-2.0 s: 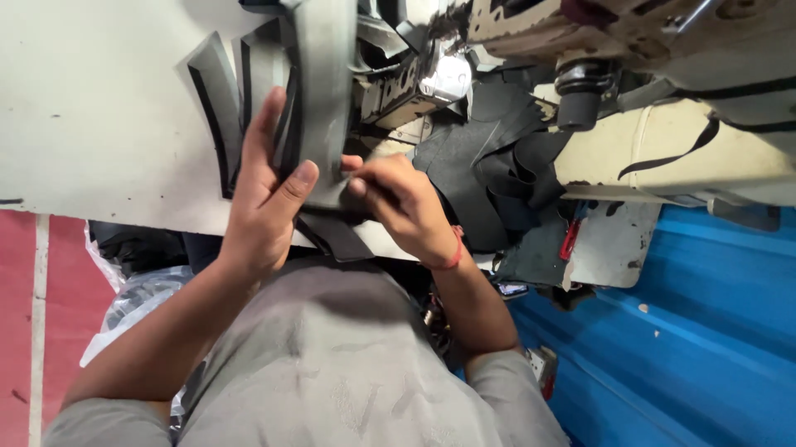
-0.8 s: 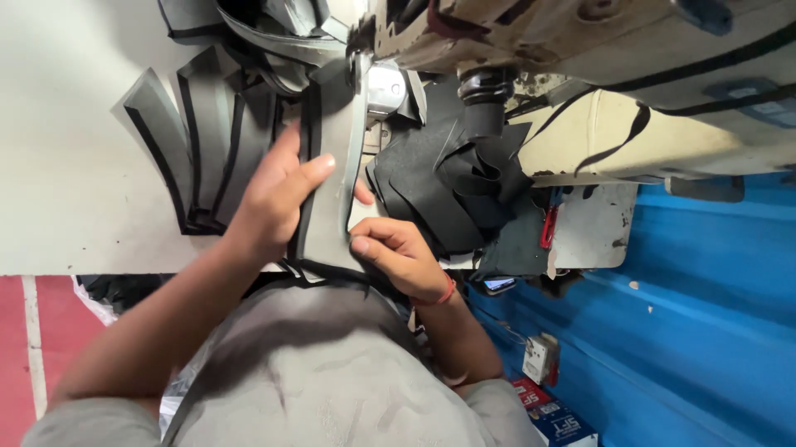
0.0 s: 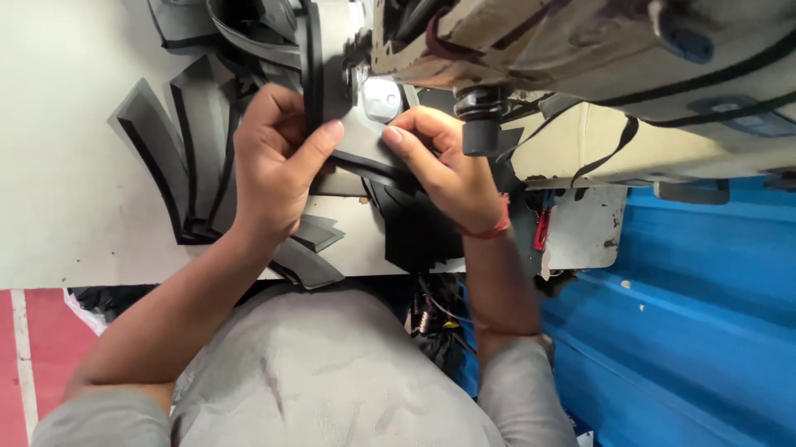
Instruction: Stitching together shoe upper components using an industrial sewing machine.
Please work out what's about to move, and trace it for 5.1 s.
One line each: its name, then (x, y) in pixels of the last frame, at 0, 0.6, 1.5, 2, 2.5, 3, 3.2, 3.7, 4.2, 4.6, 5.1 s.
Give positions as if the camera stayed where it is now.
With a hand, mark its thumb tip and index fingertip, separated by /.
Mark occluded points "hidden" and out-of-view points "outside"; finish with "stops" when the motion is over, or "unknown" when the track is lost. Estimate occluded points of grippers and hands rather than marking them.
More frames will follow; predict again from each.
grey L-shaped shoe panel with black lining: (342, 106) (341, 83) (334, 53) (337, 19) (353, 41) (353, 41) (353, 41) (353, 41) hidden hidden hidden
grey L-shaped shoe panel: (229, 199) (229, 199) (229, 199) (229, 199) (229, 199) (229, 199) (229, 199) (241, 199) (316, 170) (274, 166) (266, 166)
black lining piece: hidden hidden hidden (417, 178) (409, 185) (363, 230) (336, 310) (345, 371) (273, 196) (244, 167) (238, 167)
left hand: (335, 127)/(317, 116) (335, 52)/(328, 43) (308, 121)/(309, 114) (306, 18)/(295, 10) (349, 207)/(352, 191) (337, 249)/(335, 209) (348, 302)/(336, 289) (351, 359)/(324, 350) (274, 203)/(296, 191) (256, 185)/(290, 170) (261, 184)/(242, 131)
right hand: (389, 138)/(388, 147) (370, 128)/(356, 132) (360, 130)/(352, 141) (294, 198)/(289, 199) (409, 183)/(410, 178) (370, 220)/(369, 215) (315, 216)/(334, 215) (273, 273)/(274, 244) (363, 216)/(348, 181) (328, 239)/(324, 209) (319, 216)/(312, 198)

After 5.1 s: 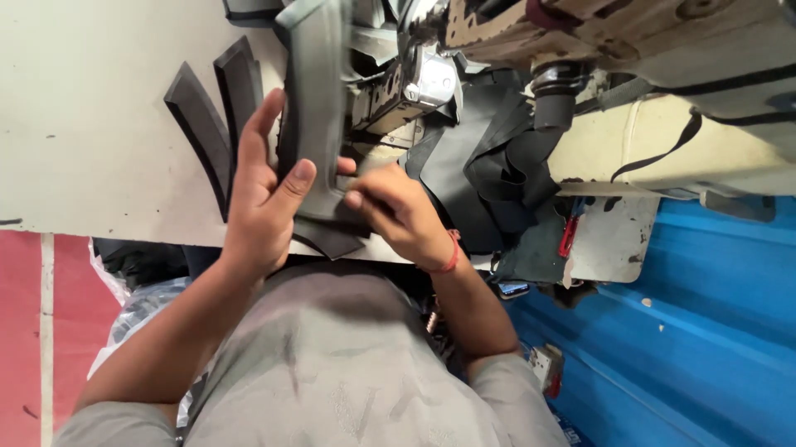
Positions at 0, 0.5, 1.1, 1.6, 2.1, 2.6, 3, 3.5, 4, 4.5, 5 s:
grey L-shaped shoe panel: (317, 137) (372, 196) (371, 172) (389, 123) (393, 81) (391, 80) (392, 50) (390, 38) (389, 52) (381, 83) (386, 99)
grey sewing machine reverse lever: (738, 206) (738, 206) (738, 206) (738, 206) (738, 206) (738, 206) (738, 206) (738, 206) (709, 204) (708, 200) (714, 199)
left hand: (306, 156)/(292, 101) (382, 126)/(385, 107) (372, 130)/(384, 97) (374, 139)/(379, 104) (376, 60)/(360, 42) (366, 123)/(354, 122) (355, 127)/(357, 112) (371, 63)/(379, 58) (374, 82)/(378, 60) (358, 132)/(365, 61) (368, 176)/(359, 107)
right hand: (355, 196)/(350, 178) (381, 243)/(375, 245) (383, 233)/(375, 238) (425, 162)/(418, 173) (415, 110)/(410, 124) (401, 128)/(395, 120) (406, 110)/(393, 122) (633, 192)/(625, 189) (654, 195)/(700, 191) (651, 192)/(701, 188) (662, 190)/(709, 185)

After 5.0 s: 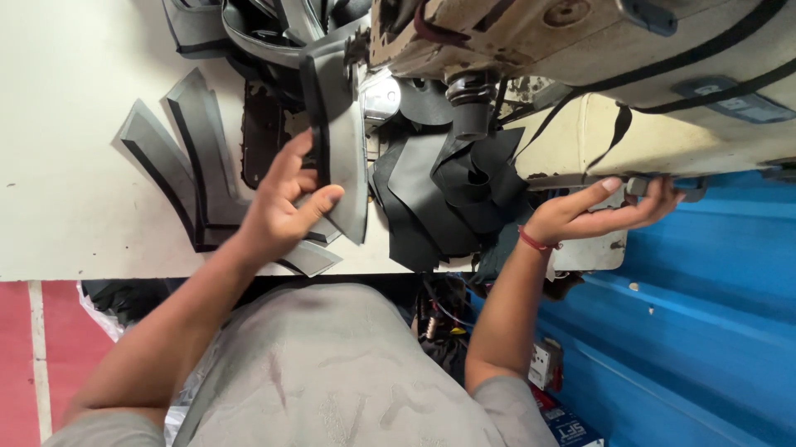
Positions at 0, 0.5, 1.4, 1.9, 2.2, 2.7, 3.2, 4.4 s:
grey L-shaped shoe panel: (341, 124) (338, 118) (338, 101) (341, 113) (342, 117) (337, 108) (348, 115) (328, 62)
left hand: (336, 198)/(319, 132) (337, 154)/(329, 128) (314, 59)/(311, 69) (318, 90)/(308, 99) (317, 99)/(310, 108) (312, 91)/(305, 104) (331, 102)/(317, 103) (303, 125)/(308, 118)
right hand: (620, 183)/(664, 174) (374, 155)/(373, 149) unknown

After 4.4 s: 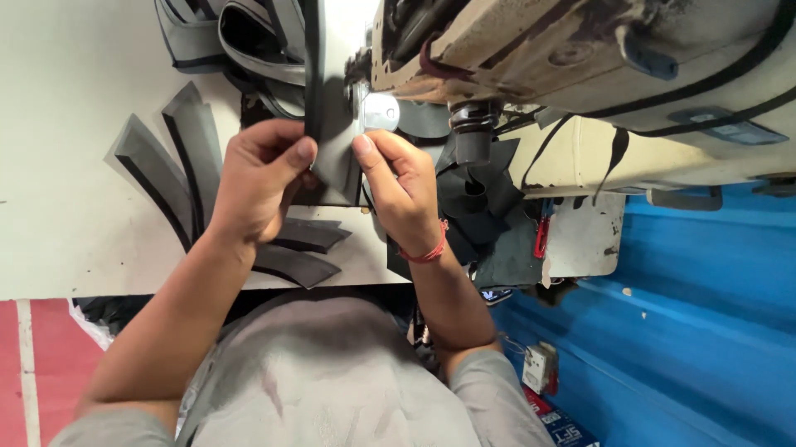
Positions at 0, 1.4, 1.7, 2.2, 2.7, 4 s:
grey L-shaped shoe panel: (201, 161) (202, 201) (278, 144) (261, 187) (254, 212) (333, 187)
black lining piece: hidden (353, 353) (302, 271) (240, 165) hidden hidden
left hand: (308, 142)/(313, 134) (351, 344)/(352, 335) (296, 240)/(316, 239) (244, 192)/(276, 175) (241, 175)/(235, 139) (324, 187)/(338, 154)
right hand: (359, 143)/(355, 158) (265, 246)/(244, 213) (344, 201)/(337, 183) (322, 253)/(310, 232) (317, 249)/(316, 242) (373, 228)/(369, 237)

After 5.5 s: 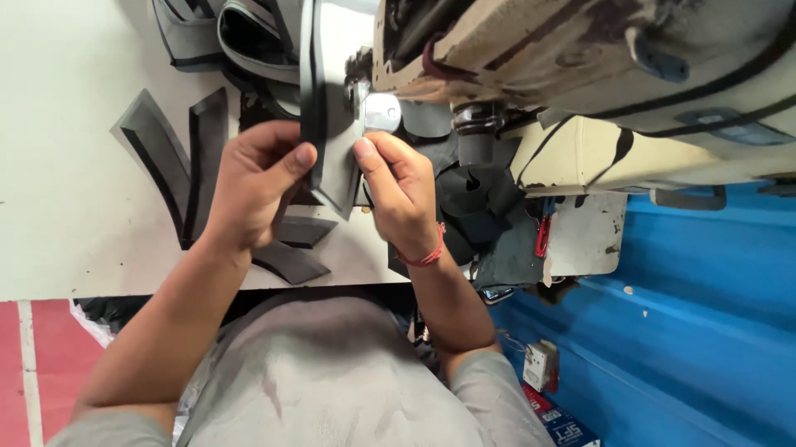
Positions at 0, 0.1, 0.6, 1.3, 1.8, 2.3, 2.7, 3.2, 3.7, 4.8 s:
grey L-shaped shoe panel: (333, 87) (329, 74) (328, 55) (317, 66) stops
grey L-shaped shoe panel: (209, 155) (209, 155) (209, 155) (209, 155) (209, 155) (184, 248) (210, 232) (216, 218) (252, 253) (333, 209)
black lining piece: hidden hidden (407, 199) (344, 277) (349, 360) (356, 355) (238, 191) (232, 192) hidden hidden
left hand: (310, 150)/(313, 138) (310, 130)/(313, 120) (296, 49)/(293, 47) (337, 276)/(344, 254) (344, 366)/(368, 355) (347, 378)/(350, 369) (264, 218)/(287, 204) (258, 221)/(279, 202) (248, 165)/(269, 151) (329, 178)/(346, 146)
right hand: (362, 147)/(350, 153) (360, 141)/(354, 156) (304, 214)/(300, 213) (351, 254)/(357, 250) (288, 265)/(282, 248) (297, 262)/(290, 245) (346, 256)/(327, 243) (334, 250)/(322, 236) (321, 272)/(322, 274) (357, 250)/(355, 261)

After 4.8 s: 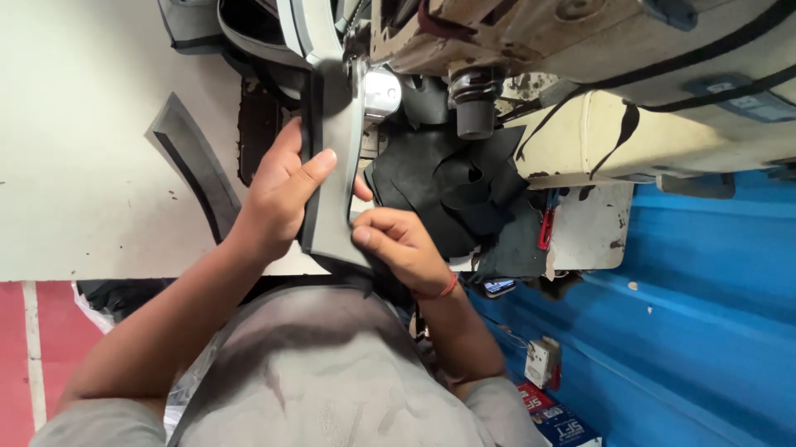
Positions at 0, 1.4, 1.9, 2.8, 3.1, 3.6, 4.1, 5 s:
grey L-shaped shoe panel: (332, 180) (340, 96) (333, 63) (315, 43) stops
grey L-shaped shoe panel: (201, 180) (201, 180) (201, 180) (201, 180) (201, 180) (201, 180) (207, 200) (230, 174)
black lining piece: hidden hidden hidden (403, 190) (356, 230) (346, 360) (344, 373) (244, 152)
left hand: (330, 156)/(348, 124) (329, 137)/(309, 138) (309, 150)/(304, 137) (345, 206)/(348, 195) (365, 248)/(364, 199) (353, 357)/(356, 338) (352, 368)/(340, 361) (252, 190)/(283, 178)
right hand: (359, 234)/(358, 245) (360, 138)/(349, 130) (361, 127)/(352, 136) (396, 193)/(406, 173) (363, 236)/(370, 225) (298, 254)/(274, 223) (271, 291)/(254, 239) (322, 242)/(317, 209)

